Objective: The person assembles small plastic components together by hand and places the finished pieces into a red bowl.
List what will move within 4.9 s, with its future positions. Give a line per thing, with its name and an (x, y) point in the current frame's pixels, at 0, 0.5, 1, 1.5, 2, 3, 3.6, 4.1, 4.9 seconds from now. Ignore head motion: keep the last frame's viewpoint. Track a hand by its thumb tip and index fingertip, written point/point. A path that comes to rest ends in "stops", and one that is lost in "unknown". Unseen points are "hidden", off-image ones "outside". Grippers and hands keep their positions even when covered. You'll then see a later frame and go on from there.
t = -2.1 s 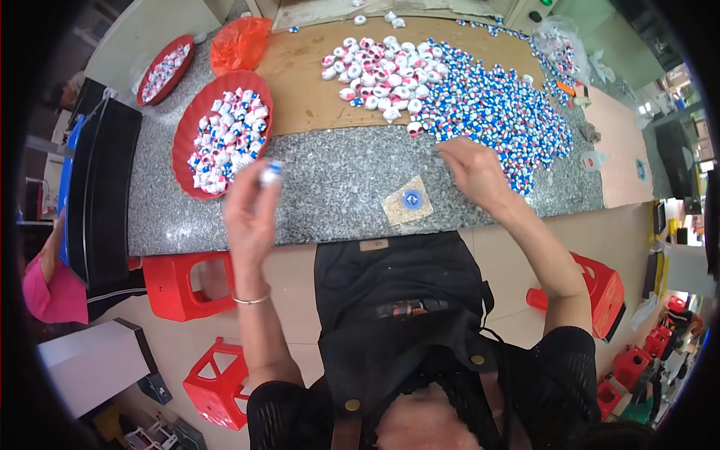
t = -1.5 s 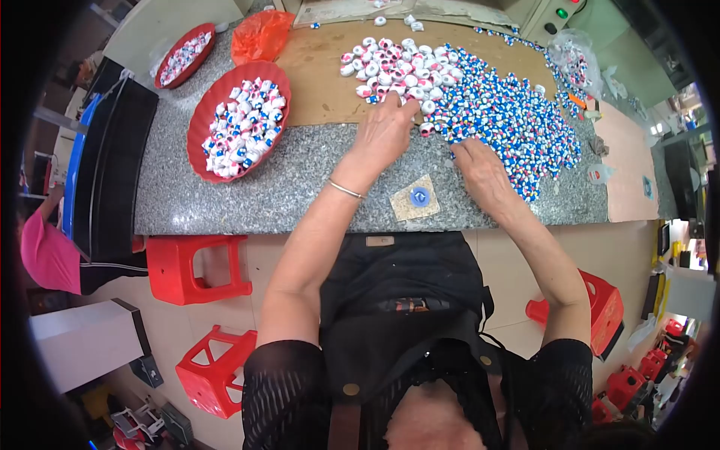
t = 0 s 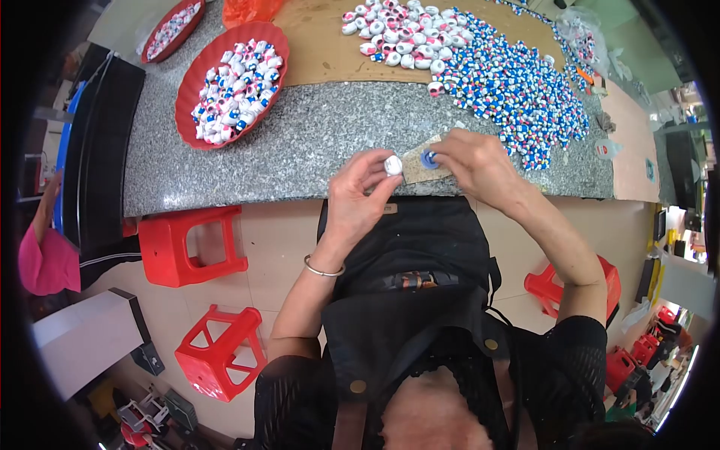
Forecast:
white and pink plastic shell: (393, 165) (435, 190) (251, 104) hidden hidden hidden hidden hidden hidden
small blue plastic insert: (431, 156) (444, 190) hidden hidden hidden hidden hidden hidden hidden
white and pink plastic shell: hidden hidden hidden hidden (378, 75) (368, 168) (426, 168) (422, 182) hidden
small blue plastic insert: hidden hidden hidden (476, 127) (461, 137) (427, 160) (436, 157) (428, 184) hidden
left hand: (398, 178)/(393, 156) (435, 193)/(447, 178) (250, 112)/(246, 88) (395, 60)/(398, 49) (385, 85)/(384, 68) (376, 180)/(373, 147) (424, 177)/(427, 154) (417, 182)/(437, 176) (438, 101)/(439, 87)
right hand: (442, 160)/(436, 151) (451, 191)/(442, 184) (472, 112)/(463, 102) (478, 138)/(469, 125) (481, 156)/(477, 148) (441, 163)/(432, 155) (443, 168)/(434, 161) (434, 190)/(428, 179) (474, 97)/(467, 87)

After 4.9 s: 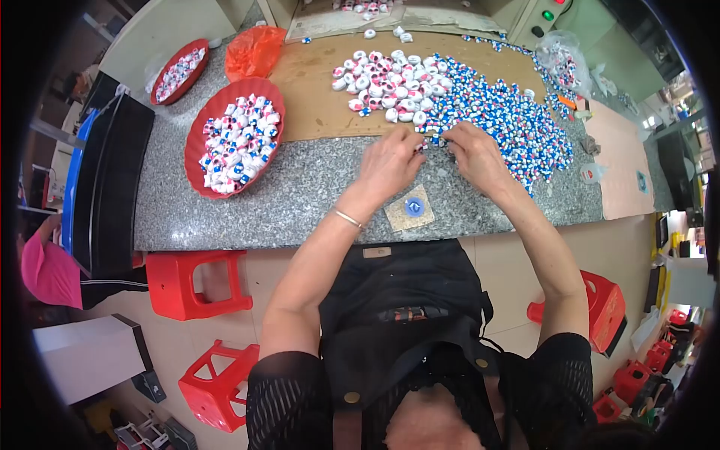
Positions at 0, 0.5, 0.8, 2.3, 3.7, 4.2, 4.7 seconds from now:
white and pink plastic shell: (421, 144) (363, 187) (390, 179) (410, 223) hidden hidden hidden
small blue plastic insert: hidden hidden (420, 130) (418, 217) hidden hidden hidden
white and pink plastic shell: (391, 115) (391, 115) (391, 115) (391, 115) (386, 116) (365, 214) (370, 219)
small blue plastic insert: hidden hidden hidden hidden (459, 184) (462, 202) hidden
left hand: (419, 153)/(419, 139) (369, 193)/(370, 177) (395, 191)/(397, 168) (406, 235)/(412, 211) (389, 121)/(387, 110) (359, 219)/(362, 203) (368, 230)/(369, 204)
right hand: (452, 145)/(446, 137) (430, 151)/(425, 144) (433, 157)/(424, 147) (423, 223)/(416, 219) (462, 191)/(460, 182) (468, 203)/(463, 196) (460, 199)/(458, 193)

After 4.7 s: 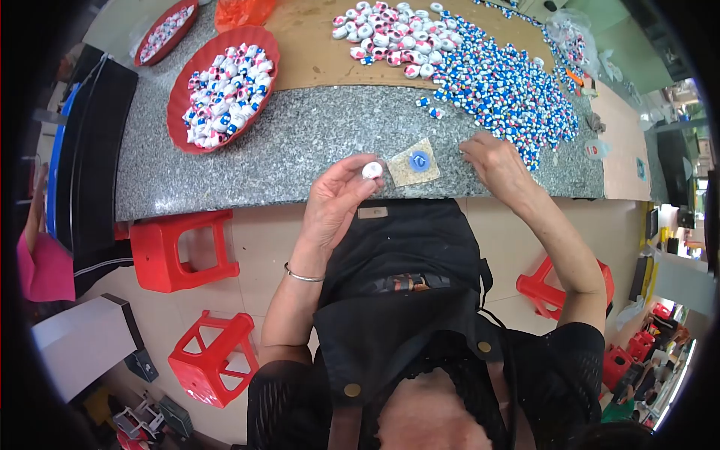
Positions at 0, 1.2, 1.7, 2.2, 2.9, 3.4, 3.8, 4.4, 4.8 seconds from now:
white and pink plastic shell: (372, 171) (415, 183) (329, 139) hidden hidden hidden hidden hidden hidden
small blue plastic insert: hidden (427, 175) (341, 131) hidden hidden hidden hidden hidden hidden
white and pink plastic shell: hidden hidden hidden hidden (423, 131) (411, 153) (401, 173) (359, 171) (363, 163)
left hand: (370, 183)/(372, 155) (414, 193)/(421, 169) (334, 150)/(334, 128) (361, 61)/(357, 52) (425, 136)/(431, 124) (486, 208)/(496, 180) (398, 181)/(402, 152) (356, 184)/(357, 159) (368, 178)/(362, 150)
right hand: (468, 156)/(466, 150) (431, 180)/(423, 173) (447, 132)/(441, 123) (459, 133)/(450, 122) (473, 97)/(470, 92) (512, 113)/(511, 104) (473, 168)/(482, 165) (458, 172)/(456, 168) (437, 169)/(430, 164)

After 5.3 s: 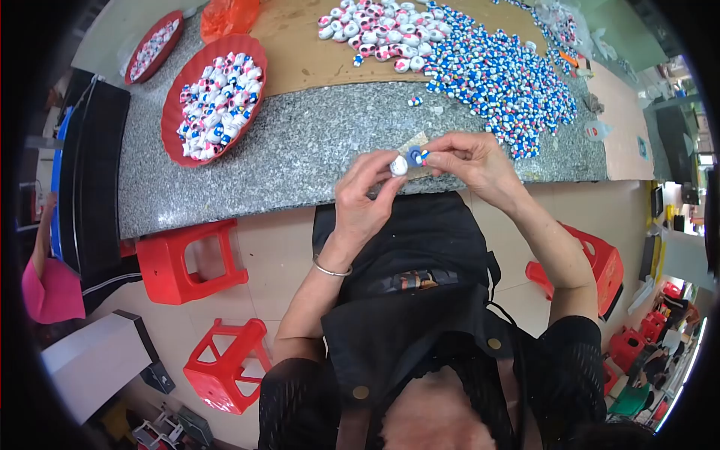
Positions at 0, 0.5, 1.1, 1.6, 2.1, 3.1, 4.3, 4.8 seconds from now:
white and pink plastic shell: (398, 165) (420, 189) hidden hidden hidden hidden hidden hidden
small blue plastic insert: (422, 156) (429, 188) hidden hidden hidden hidden hidden hidden
white and pink plastic shell: hidden hidden hidden hidden (331, 106) (372, 165) (305, 136) hidden
small blue plastic insert: hidden hidden hidden hidden hidden (411, 157) (313, 128) hidden
left hand: (400, 176)/(398, 154) (416, 193)/(432, 177) (261, 93)/(258, 74) (312, 39)/(312, 26) (328, 107)/(331, 90) (375, 177)/(370, 153) (307, 144)/(307, 123) (345, 60)/(340, 46)
right hand: (427, 161)/(420, 156) (433, 191)/(427, 185) (424, 105)/(408, 98) (453, 157)/(455, 148) (453, 158)/(454, 154) (434, 162)/(426, 158) (498, 151)/(492, 140) (495, 155)/(490, 143)

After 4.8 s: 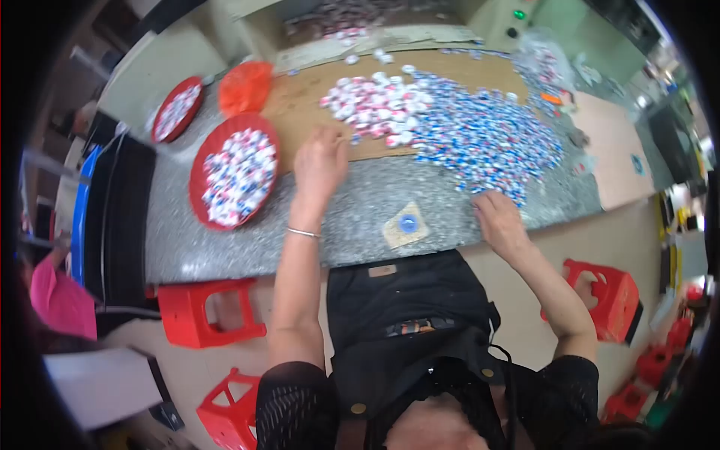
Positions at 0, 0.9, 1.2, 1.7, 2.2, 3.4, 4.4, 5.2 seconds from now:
white and pink plastic shell: hidden hidden (343, 130) (377, 229) (365, 233) (405, 257) hidden hidden
small blue plastic insert: hidden hidden hidden hidden (413, 221) (412, 254) hidden hidden
left hand: (342, 143)/(337, 130) (357, 132)/(355, 118) (343, 135)/(343, 126) (371, 236)/(371, 216) (370, 243)/(363, 222) (405, 259)/(419, 247) (396, 143)/(383, 138) (361, 226)/(357, 205)
right hand: (480, 213)/(474, 203) (455, 218)/(458, 216) (454, 216)/(458, 214) (454, 217)/(454, 214) (428, 225)/(418, 221) (416, 259)/(409, 253) (460, 218)/(463, 216) (456, 220)/(461, 218)

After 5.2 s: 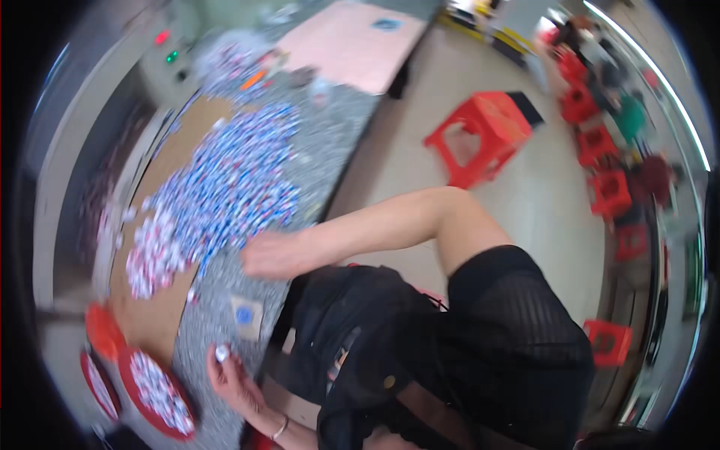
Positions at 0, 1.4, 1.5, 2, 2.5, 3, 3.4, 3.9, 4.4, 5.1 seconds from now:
white and pink plastic shell: (222, 353) (250, 345) (248, 349) (193, 383) hidden hidden hidden hidden hidden hidden
small blue plastic insert: hidden (247, 341) (250, 343) (192, 374) hidden hidden hidden hidden hidden hidden
white and pink plastic shell: (193, 296) (193, 296) (193, 296) (193, 296) (193, 296) (193, 296) (188, 300) (206, 336) (234, 360) (238, 350)
left hand: (224, 355)/(210, 343) (254, 347)/(241, 331) (247, 350)/(242, 332) (200, 384)/(185, 374) (161, 388)/(149, 379) (182, 329)/(171, 322) (188, 302)/(182, 298) (205, 341)/(194, 326) (233, 368)/(222, 354) (244, 356)/(224, 350)
right hand: (265, 271)/(268, 266) (252, 340)/(242, 338) (252, 343)/(241, 344) (215, 310)/(202, 308) (208, 282)/(188, 280) (209, 276)/(207, 273) (249, 273)/(241, 270) (266, 274)/(269, 266) (265, 269)/(257, 271) (240, 317)/(234, 320)

